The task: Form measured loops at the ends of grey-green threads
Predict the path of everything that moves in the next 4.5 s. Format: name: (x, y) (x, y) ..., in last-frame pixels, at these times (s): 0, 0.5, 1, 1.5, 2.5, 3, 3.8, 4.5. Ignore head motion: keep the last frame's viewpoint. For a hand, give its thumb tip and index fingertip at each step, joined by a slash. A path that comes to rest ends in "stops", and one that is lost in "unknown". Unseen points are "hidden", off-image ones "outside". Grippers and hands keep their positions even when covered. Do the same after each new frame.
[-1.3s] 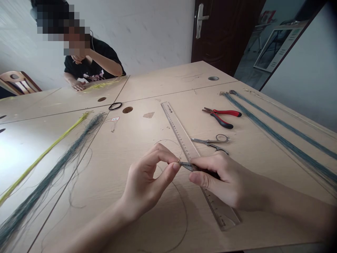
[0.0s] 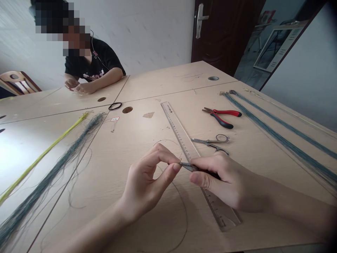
pink-handled thread snips: (199, 170) (199, 170) (199, 170) (200, 169) (199, 170) (199, 169) (220, 123) (206, 136)
single grey-green thread with hook: (177, 188) (177, 188) (177, 189) (177, 189) (177, 188) (177, 189) (175, 188) (170, 186)
left hand: (178, 163)/(181, 172) (177, 164)/(179, 172) (178, 164)/(181, 171) (177, 162)/(179, 170) (179, 163)/(180, 171) (179, 163)/(180, 172) (175, 162)/(175, 172) (174, 155)/(176, 164)
right hand: (186, 181)/(212, 184) (186, 180)/(212, 183) (187, 177)/(213, 184) (188, 176)/(211, 184) (186, 180)/(210, 186) (187, 178)/(211, 184) (226, 129)/(213, 127) (201, 138)/(199, 147)

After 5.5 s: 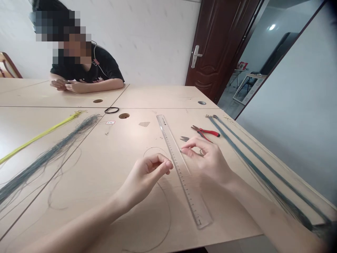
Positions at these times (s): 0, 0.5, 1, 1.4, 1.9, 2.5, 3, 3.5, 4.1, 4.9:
left hand: (172, 161)/(170, 172) (176, 168)/(173, 178) (179, 171)/(178, 182) (176, 171)/(174, 180) (175, 168)/(174, 175) (176, 169)/(174, 178) (175, 171)/(174, 180) (176, 172)/(174, 181) (177, 172)/(176, 179) (172, 169)/(171, 177)
right hand: (184, 148)/(184, 149) (179, 169)/(177, 171) (180, 175)/(183, 176) (180, 173)/(183, 176) (191, 156)/(187, 151) (179, 170)/(176, 170) (180, 170)/(179, 174) (182, 165)/(176, 167) (181, 166)/(179, 171) (194, 141)/(192, 140)

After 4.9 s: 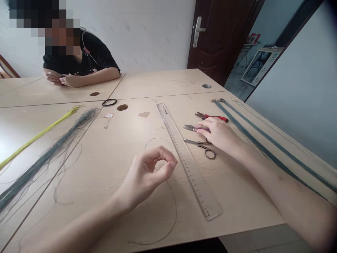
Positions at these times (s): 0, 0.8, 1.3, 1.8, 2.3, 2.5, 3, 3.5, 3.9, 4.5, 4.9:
pink-handled thread snips: (199, 129) (184, 151) (187, 160) stops
single grey-green thread with hook: (170, 187) (167, 182) stops
left hand: (175, 161)/(174, 170) (170, 156)/(169, 164) (170, 155)/(170, 162) (172, 157)/(172, 163) (171, 158)/(171, 165) (172, 158)/(172, 165) (172, 157)/(173, 163) (172, 158)/(173, 165) stops
right hand: (199, 129)/(196, 128) (183, 152)/(185, 159) (181, 163)/(182, 174) (179, 166)/(191, 177) (178, 166)/(187, 177) (179, 166)/(189, 176) (179, 165)/(191, 177) (180, 164)/(187, 177) stops

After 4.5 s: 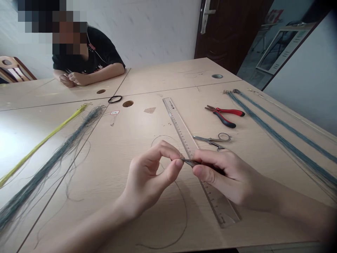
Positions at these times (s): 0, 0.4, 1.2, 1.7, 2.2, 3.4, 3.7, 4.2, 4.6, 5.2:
right hand: (190, 167)/(195, 180) (190, 168)/(195, 180) (191, 171)/(202, 182) (191, 171)/(211, 183) (191, 170)/(210, 182) (189, 178)/(216, 182) (189, 177)/(214, 182) (187, 176)/(214, 181) (189, 168)/(208, 179) (189, 175)/(212, 182)

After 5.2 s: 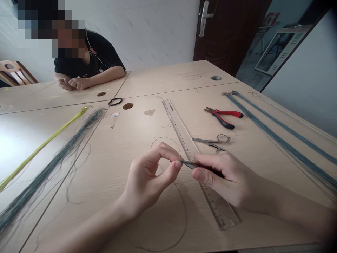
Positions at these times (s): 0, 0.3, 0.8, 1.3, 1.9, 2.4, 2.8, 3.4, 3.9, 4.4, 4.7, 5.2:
right hand: (188, 177)/(210, 184) (188, 177)/(211, 184) (189, 178)/(214, 183) (188, 168)/(209, 179) (188, 178)/(212, 185) (187, 177)/(210, 184) (188, 178)/(212, 184) (187, 177)/(212, 184) (187, 179)/(213, 184) (188, 180)/(213, 184) (187, 178)/(213, 184) (190, 167)/(208, 179)

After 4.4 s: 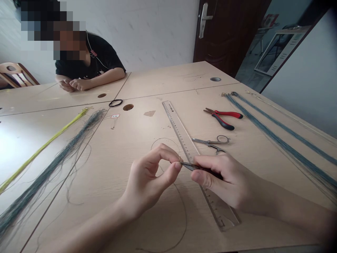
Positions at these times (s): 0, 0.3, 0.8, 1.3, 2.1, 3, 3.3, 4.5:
pink-handled thread snips: (200, 169) (200, 168) (202, 165) (209, 170) (225, 162) (204, 164) (205, 161) (201, 168)
right hand: (188, 181)/(213, 185) (187, 179)/(212, 185) (189, 168)/(208, 180) (195, 145)/(208, 188) (214, 143)/(220, 176) (201, 157)/(194, 173) (201, 160)/(202, 179) (190, 171)/(203, 185)

